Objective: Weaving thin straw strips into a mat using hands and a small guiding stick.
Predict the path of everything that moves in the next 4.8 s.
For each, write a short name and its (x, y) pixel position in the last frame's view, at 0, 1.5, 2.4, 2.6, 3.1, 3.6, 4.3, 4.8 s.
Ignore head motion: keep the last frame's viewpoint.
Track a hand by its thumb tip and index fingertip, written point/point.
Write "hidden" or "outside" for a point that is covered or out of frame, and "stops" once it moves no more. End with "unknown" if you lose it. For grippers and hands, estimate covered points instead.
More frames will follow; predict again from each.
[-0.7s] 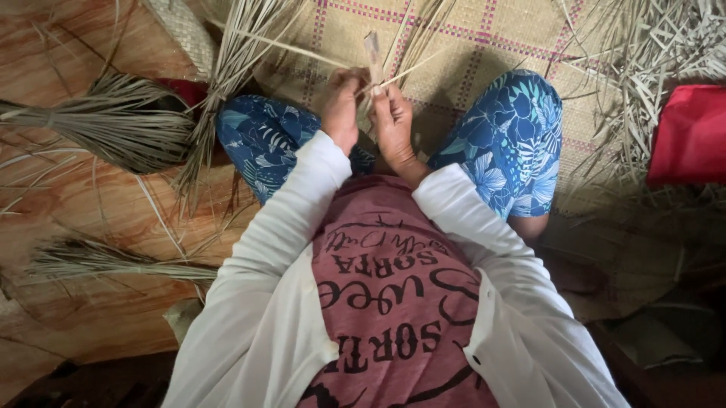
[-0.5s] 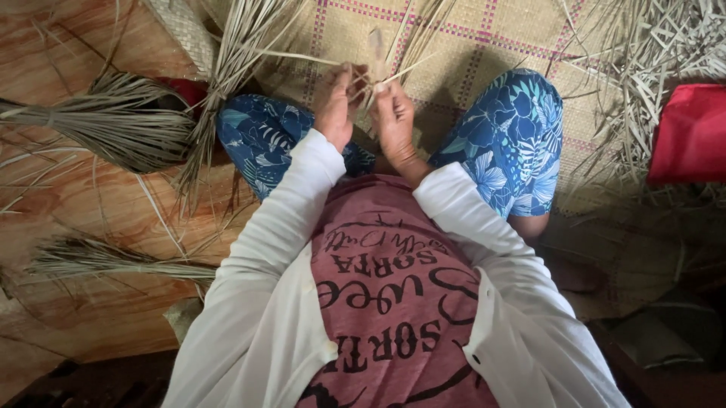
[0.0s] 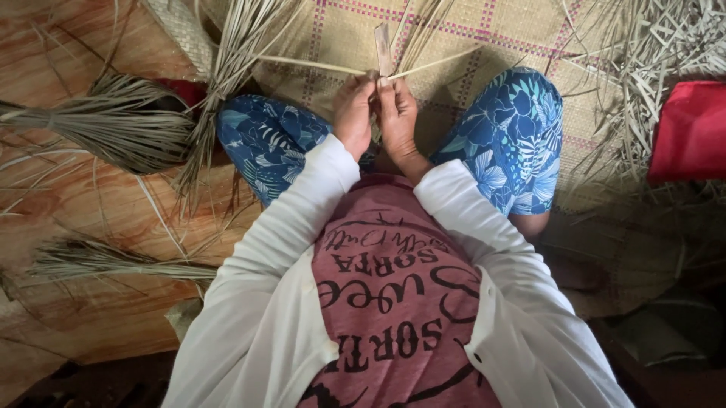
small flat guiding stick: (385, 61) (382, 60) (418, 53) (425, 50) (364, 83) (375, 61) (400, 43) hidden
thin pale straw strip: (356, 71) (395, 47) (391, 69) (392, 66) (381, 50) (373, 68) (386, 66) (379, 52)
left hand: (366, 78)/(370, 77) (370, 87)/(374, 79) (346, 82)/(353, 79) (343, 80)/(349, 78) (348, 87)/(355, 84) (357, 88)/(362, 91) (360, 102)/(364, 104) (351, 93)/(359, 90)
right hand: (385, 88)/(377, 88) (387, 85)/(381, 91) (424, 63)/(416, 84) (432, 61)/(420, 80) (375, 96)/(368, 66) (383, 85)/(382, 56) (403, 61)/(410, 33) (379, 83)/(378, 73)

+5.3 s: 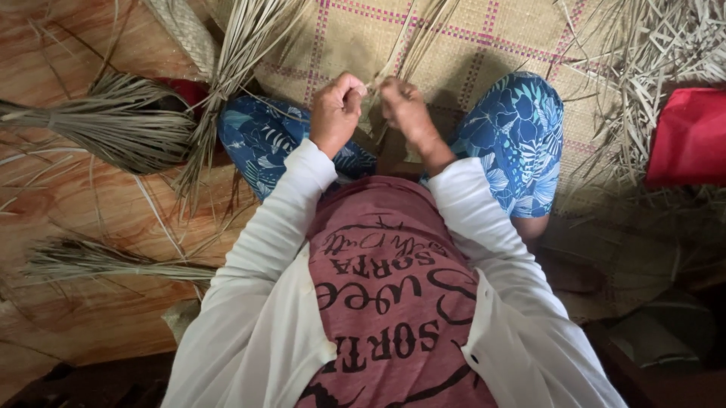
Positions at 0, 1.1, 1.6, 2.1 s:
small flat guiding stick: hidden (366, 80) (399, 63) hidden
thin pale straw strip: (391, 54) (391, 52) (386, 62) (375, 55)
right hand: (383, 81)/(384, 100) (381, 97)/(372, 75) (402, 71)/(396, 50) (424, 59)/(412, 60)

